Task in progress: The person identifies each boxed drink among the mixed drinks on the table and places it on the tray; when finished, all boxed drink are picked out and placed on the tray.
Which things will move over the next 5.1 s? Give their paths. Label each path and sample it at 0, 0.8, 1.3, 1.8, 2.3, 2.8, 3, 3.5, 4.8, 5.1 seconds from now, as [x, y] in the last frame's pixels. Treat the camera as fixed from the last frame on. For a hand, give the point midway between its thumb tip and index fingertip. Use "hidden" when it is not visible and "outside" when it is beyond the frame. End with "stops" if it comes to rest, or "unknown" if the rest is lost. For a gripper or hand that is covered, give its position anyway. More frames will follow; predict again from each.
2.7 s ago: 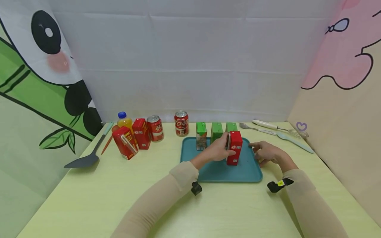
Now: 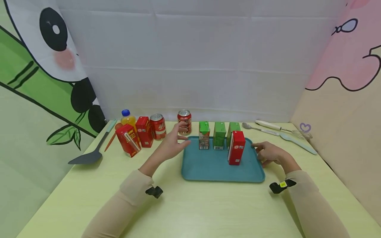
red drink carton: [129, 140] [129, 140] [129, 140] [128, 141] [128, 141] [128, 143] [127, 143] [127, 144] [174, 132] [187, 134]
left hand: [183, 131] [138, 122] [119, 124] [121, 130] [124, 139] [126, 141] [126, 140] [124, 141] [172, 130] [183, 132]

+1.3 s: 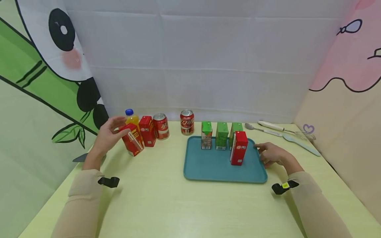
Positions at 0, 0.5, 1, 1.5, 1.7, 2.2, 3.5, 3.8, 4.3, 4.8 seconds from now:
red drink carton: [132, 139] [132, 140] [132, 140] [132, 142] [131, 142] [130, 143] [177, 131] [189, 133] [205, 142] [217, 149]
left hand: [123, 123] [125, 129] [127, 138] [129, 140] [129, 139] [128, 140] [175, 129] [186, 131] [203, 140] [214, 147]

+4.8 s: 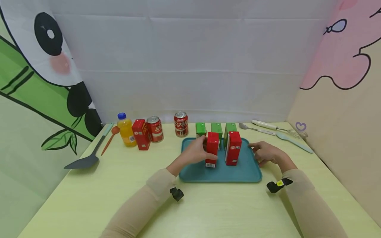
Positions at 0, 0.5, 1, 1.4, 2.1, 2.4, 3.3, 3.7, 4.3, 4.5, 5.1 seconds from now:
left hand: [209, 148] [213, 148] [216, 147] [215, 146] [212, 147] [205, 146] [167, 126] [144, 118] [136, 121] [136, 121] [135, 125]

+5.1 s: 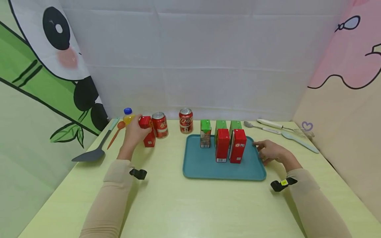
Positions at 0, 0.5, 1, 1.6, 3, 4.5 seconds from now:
red drink carton: [148, 132] [150, 136] [151, 136] [151, 136] [154, 138] [192, 141]
left hand: [141, 121] [147, 128] [146, 135] [147, 138] [150, 142] [189, 139]

